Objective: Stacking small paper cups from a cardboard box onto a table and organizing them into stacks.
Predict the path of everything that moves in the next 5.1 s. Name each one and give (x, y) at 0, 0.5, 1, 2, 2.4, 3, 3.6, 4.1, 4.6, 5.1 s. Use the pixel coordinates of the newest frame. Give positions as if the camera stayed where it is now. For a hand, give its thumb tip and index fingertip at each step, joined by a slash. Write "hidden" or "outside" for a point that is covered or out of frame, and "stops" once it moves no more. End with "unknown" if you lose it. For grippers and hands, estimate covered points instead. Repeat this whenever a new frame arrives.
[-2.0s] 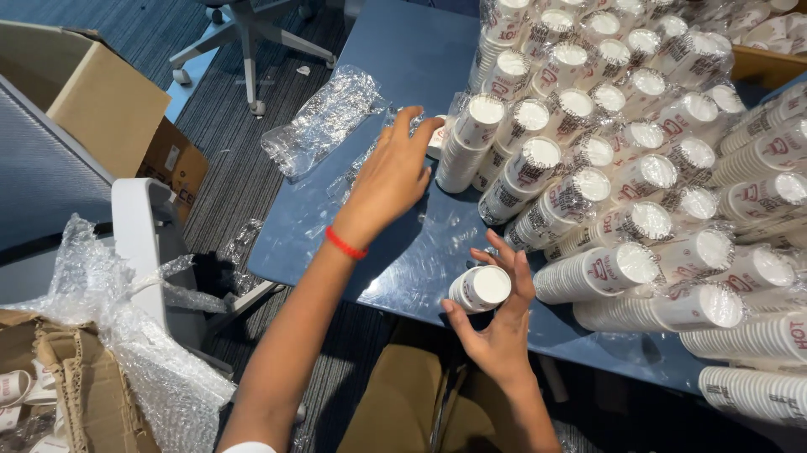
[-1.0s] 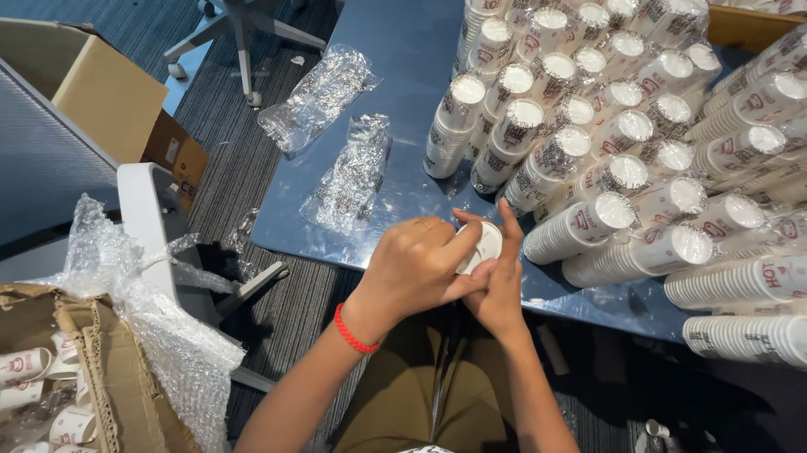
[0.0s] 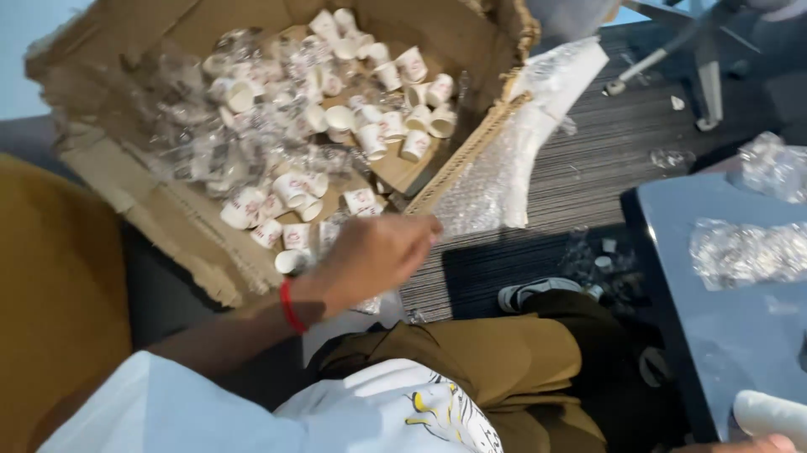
bunch of paper cups and plastic wrappers: hidden hidden hidden (332, 210) (352, 225) (358, 249) (355, 156) (781, 134) outside outside
crumpled clear plastic wrappers: (208, 120) (207, 115) (371, 106) (464, 123) (464, 123) (464, 123) (464, 123) (464, 123) hidden hidden
clear printed plastic sleeve: hidden hidden hidden hidden hidden hidden (358, 165) (635, 212) outside outside
left hand: (432, 242)/(437, 233) (296, 164)/(291, 117) (333, 127)/(335, 81) (306, 138)/(292, 121) (345, 162)/(354, 178) (379, 205)/(397, 225) (370, 131)/(381, 118) (719, 84)/(705, 82) outside outside
right hand: (711, 394)/(783, 425) (596, 294)/(603, 288) (440, 235)/(442, 208) (401, 219)/(418, 210) (405, 189)/(431, 190) (399, 179)/(383, 203) (420, 119)/(414, 118) outside/(762, 117) outside outside

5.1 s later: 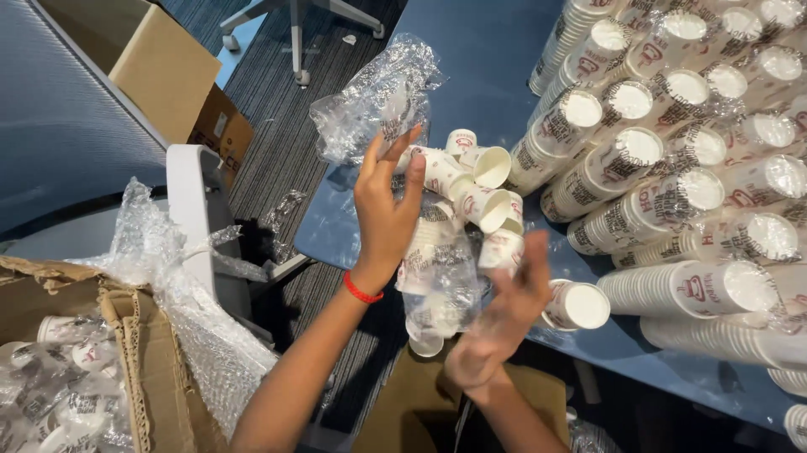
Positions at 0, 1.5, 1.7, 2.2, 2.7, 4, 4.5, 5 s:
bunch of paper cups and plastic wrappers: (456, 214) (462, 198) stops
short stack of nested paper cups: (422, 252) (422, 252) (422, 252) (412, 244) (444, 250) (594, 301) (592, 306) (591, 288)
clear printed plastic sleeve: (448, 289) (378, 248) (368, 245) (387, 238) (407, 238) stops
left hand: (425, 160)/(418, 134) (346, 285)/(346, 301) (331, 283)/(331, 297) (387, 225)/(348, 183) (388, 222)/(375, 184) (586, 333)/(566, 274) (568, 335)/(565, 277) (488, 380)/(496, 370)
right hand: (470, 320)/(490, 252) (441, 358)/(445, 336) (444, 342)/(450, 316) (406, 303)/(392, 246) (426, 279)/(432, 255) (576, 324)/(616, 275) (559, 335)/(625, 302) (545, 328)/(606, 302)

